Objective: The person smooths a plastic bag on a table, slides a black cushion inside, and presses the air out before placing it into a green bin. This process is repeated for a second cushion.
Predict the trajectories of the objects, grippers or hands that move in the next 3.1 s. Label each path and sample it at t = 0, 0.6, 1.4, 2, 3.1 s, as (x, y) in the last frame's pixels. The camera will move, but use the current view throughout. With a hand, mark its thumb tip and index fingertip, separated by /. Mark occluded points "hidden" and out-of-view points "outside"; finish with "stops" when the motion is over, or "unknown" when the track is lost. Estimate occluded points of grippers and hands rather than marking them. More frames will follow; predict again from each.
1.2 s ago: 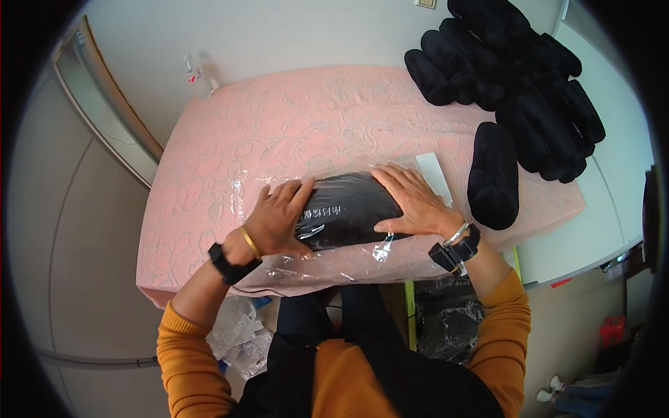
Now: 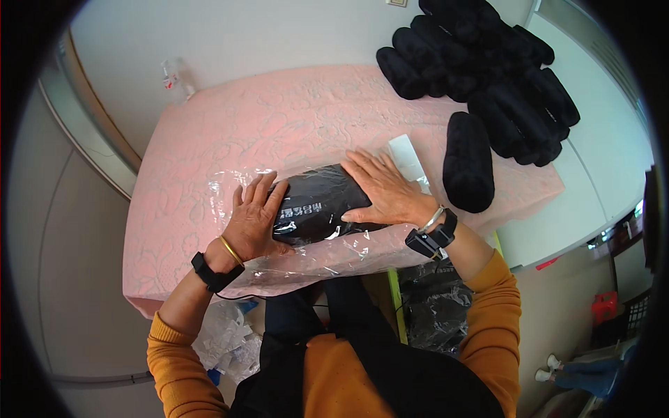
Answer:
black cushion in clear plastic bag: (322, 205) (322, 205) (337, 216) (419, 297) (451, 259)
left hand: (282, 253)/(284, 180) (321, 249)/(325, 167) (252, 251)/(256, 186) (349, 313)/(376, 255) (409, 263)/(424, 234)
right hand: (348, 219)/(349, 158) (340, 236)/(332, 179) (386, 265)/(416, 229) (382, 317)/(388, 293) (448, 248)/(469, 241)

